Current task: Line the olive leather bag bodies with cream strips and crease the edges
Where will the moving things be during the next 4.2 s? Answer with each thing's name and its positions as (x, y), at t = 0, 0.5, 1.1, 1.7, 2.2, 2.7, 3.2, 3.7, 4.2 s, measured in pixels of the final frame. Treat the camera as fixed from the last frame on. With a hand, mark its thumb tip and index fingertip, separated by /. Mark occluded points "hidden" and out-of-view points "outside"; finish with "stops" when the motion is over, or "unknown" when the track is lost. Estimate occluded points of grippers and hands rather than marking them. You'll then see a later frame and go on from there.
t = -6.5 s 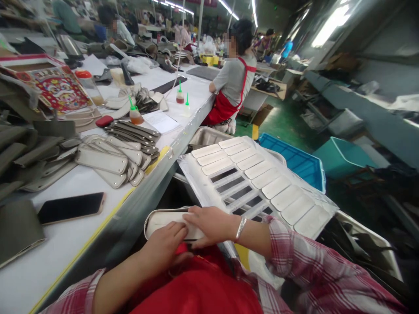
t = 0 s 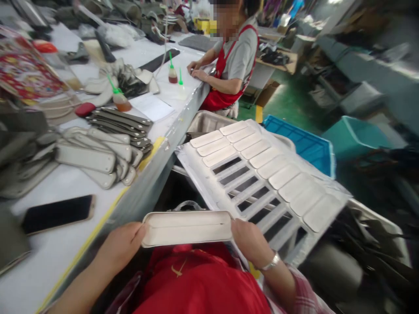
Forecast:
olive leather bag body: (187, 237) (191, 236) (192, 236) (192, 236) (192, 236) (192, 233) (193, 207) (192, 211) (188, 242)
left hand: (147, 227)/(140, 242) (146, 225)/(138, 241) (145, 223)/(139, 240) (148, 227)/(138, 242) (145, 226)/(140, 242) (146, 226)/(139, 236) (151, 220)/(142, 232) (144, 223)/(144, 235) (156, 232)/(149, 240)
right hand: (233, 227)/(232, 232) (232, 225)/(234, 234) (232, 222)/(232, 234) (234, 226)/(234, 232) (233, 227)/(233, 233) (235, 228)/(233, 232) (231, 225)/(229, 228) (231, 222)/(232, 234) (232, 221)/(237, 240)

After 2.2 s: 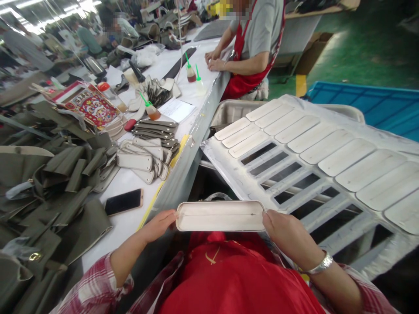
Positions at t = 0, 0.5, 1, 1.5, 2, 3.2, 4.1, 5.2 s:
cream lining strip: (220, 216) (221, 215) (221, 214) (220, 217) (214, 222) (209, 220) (208, 218) (212, 217)
olive leather bag body: (220, 224) (221, 222) (219, 198) (218, 200) (216, 229) (205, 205) (205, 201) (207, 200)
left hand: (178, 213)/(176, 225) (179, 213)/(175, 222) (182, 208)/(177, 218) (177, 210)/(179, 220) (188, 218)/(183, 225) (250, 232)/(256, 225) (251, 226)/(257, 222) unknown
right hand: (265, 219)/(266, 225) (268, 219)/(267, 224) (263, 216)/(261, 219) (262, 213)/(265, 225) (263, 211)/(271, 231) (263, 214)/(271, 222) (255, 211)/(269, 220) (254, 210)/(267, 216)

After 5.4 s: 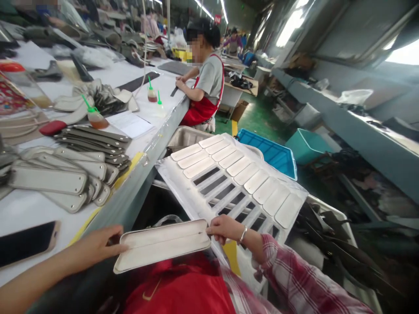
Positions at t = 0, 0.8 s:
olive leather bag body: (162, 229) (172, 258)
left hand: (128, 243)/(123, 241) (185, 230)/(195, 228)
right hand: (204, 228)/(213, 232) (202, 224)/(198, 226)

